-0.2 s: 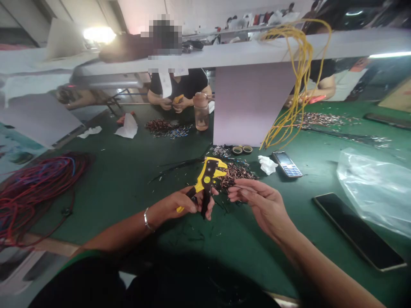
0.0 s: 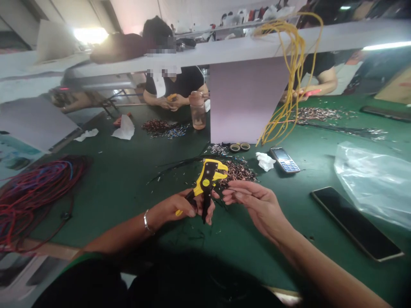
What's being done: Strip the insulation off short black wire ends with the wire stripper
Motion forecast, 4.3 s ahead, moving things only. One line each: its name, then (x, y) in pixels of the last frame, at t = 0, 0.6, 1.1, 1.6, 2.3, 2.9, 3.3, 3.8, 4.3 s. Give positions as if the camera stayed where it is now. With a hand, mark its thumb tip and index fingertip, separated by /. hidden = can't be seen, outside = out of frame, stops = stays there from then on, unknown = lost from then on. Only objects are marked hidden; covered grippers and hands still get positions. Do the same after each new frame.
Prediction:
yellow and black wire stripper: (205, 183) (205, 181) (203, 186) (199, 182) (214, 196) (215, 202) (213, 201) (215, 200) (212, 197)
short black wire piece: (227, 189) (221, 200) (224, 200) (219, 204) (230, 203) (227, 207) (227, 205) (227, 205) (225, 202)
left hand: (191, 217)/(215, 200) (192, 213)/(215, 198) (187, 218)/(213, 208) (186, 214)/(209, 204) (203, 233)/(219, 214) (208, 233)/(215, 225) (212, 228)/(215, 219) (216, 226)/(215, 220) (215, 222)/(212, 216)
right hand: (237, 193)/(232, 185) (228, 203)/(219, 200) (233, 202)/(225, 200) (229, 211)/(218, 212) (236, 209)/(229, 209) (230, 214)/(225, 213) (233, 212)/(225, 214) (233, 209)/(225, 211) (231, 206)/(225, 207)

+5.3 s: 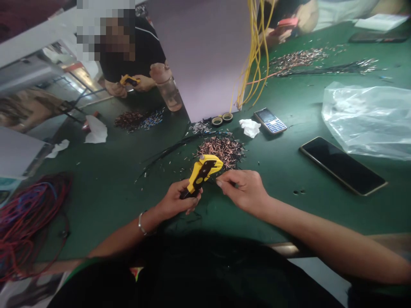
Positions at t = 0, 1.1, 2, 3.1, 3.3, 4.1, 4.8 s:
yellow and black wire stripper: (200, 179) (186, 176) stops
short black wire piece: (216, 178) (217, 169) (214, 169) stops
left hand: (199, 200)/(200, 193) (172, 209)/(199, 196) (171, 211)/(203, 191) (176, 213)/(197, 199) (177, 213)/(197, 199) (179, 212)/(195, 198) (182, 212)/(197, 199)
right hand: (221, 180)/(222, 192) (222, 168)/(222, 172) (219, 172)/(218, 177) stops

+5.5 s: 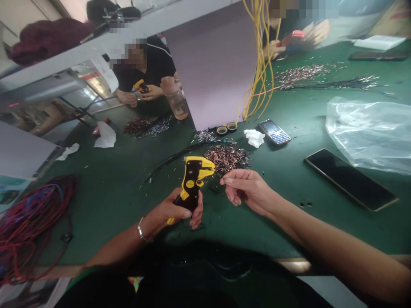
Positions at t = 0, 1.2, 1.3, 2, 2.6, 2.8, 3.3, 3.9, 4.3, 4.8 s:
left hand: (190, 217)/(200, 206) (191, 218)/(202, 205) (190, 220)/(202, 206) (190, 219)/(202, 205) (191, 219)/(201, 205) (193, 218)/(201, 207) (198, 215)/(201, 207) (201, 213)/(203, 205) (199, 216)/(206, 204) (186, 214)/(197, 203)

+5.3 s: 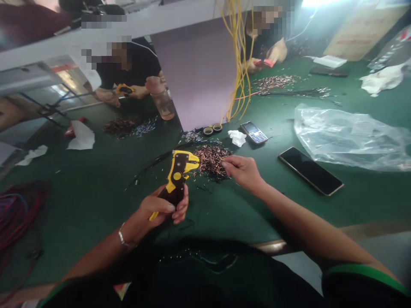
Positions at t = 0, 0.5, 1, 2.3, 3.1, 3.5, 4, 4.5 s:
yellow and black wire stripper: (177, 176) (182, 176) (183, 178) (195, 187) (196, 190) (197, 191) (197, 192) (196, 188)
short black wire piece: (221, 161) (217, 170) (215, 168) (208, 185) stops
left hand: (174, 211)/(188, 196) (170, 200)/(193, 190) (174, 201)/(194, 187) (188, 216)/(203, 196) (188, 226)/(205, 199) (196, 226)/(201, 210) (200, 219)/(200, 210) (195, 203)/(193, 199)
right hand: (224, 163)/(221, 169) (219, 171)/(215, 175) (220, 170)/(213, 170) (215, 186)/(213, 196) (213, 188)/(213, 200) (210, 194)/(210, 203) (211, 193)/(210, 203) (208, 192)/(206, 196)

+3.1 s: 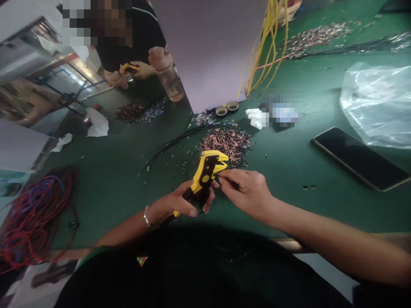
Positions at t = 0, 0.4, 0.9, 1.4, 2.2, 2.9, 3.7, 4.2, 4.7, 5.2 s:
yellow and black wire stripper: (205, 179) (206, 180) (206, 180) (206, 176) (192, 163) (193, 168) (196, 172) stops
short black wire piece: (218, 175) (217, 178) (215, 179) (216, 175) (221, 151) (222, 159) (222, 161) stops
left hand: (196, 218)/(215, 189) (205, 216)/(211, 199) (210, 209)/(209, 199) (205, 191)/(203, 187) (181, 203)/(209, 172) (180, 203)/(210, 178) (180, 205)/(210, 181) (182, 204)/(211, 183) (188, 204)/(209, 189) (191, 202)/(206, 193)
right hand: (224, 178)/(224, 190) (221, 184)/(221, 193) (222, 182)/(221, 193) (218, 180)/(217, 185) (228, 159)/(226, 154) (226, 162)/(222, 161) (225, 166)/(222, 165) stops

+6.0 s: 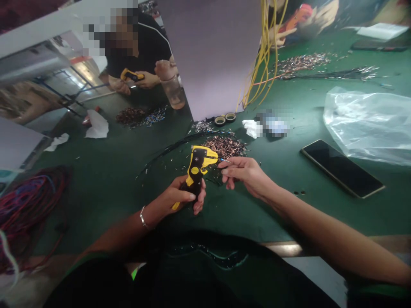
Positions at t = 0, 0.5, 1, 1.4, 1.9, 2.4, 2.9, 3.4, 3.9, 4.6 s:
yellow and black wire stripper: (195, 171) (196, 174) (199, 176) (197, 176) (195, 174) (187, 166) (183, 160) (195, 166) (190, 162) (191, 161)
short black wire piece: (220, 161) (221, 163) (224, 166) (224, 167) (223, 169) (222, 170) (218, 177) (210, 188) (212, 182) (220, 168)
left hand: (196, 200)/(204, 187) (198, 203)/(208, 190) (203, 203)/(207, 194) (201, 205)/(205, 198) (195, 202)/(200, 196) (188, 195)/(198, 184) (194, 185)/(194, 171) (204, 190)/(202, 178) (199, 185)/(196, 174) (191, 189)/(201, 170)
right hand: (221, 172)/(221, 168) (223, 167)/(221, 162) (224, 169)/(224, 169) (224, 169)/(225, 171) (225, 171)/(225, 172) (225, 169)/(226, 171) (222, 178)/(222, 182) (217, 193)/(214, 198) (218, 184)/(218, 190) (221, 170)/(221, 170)

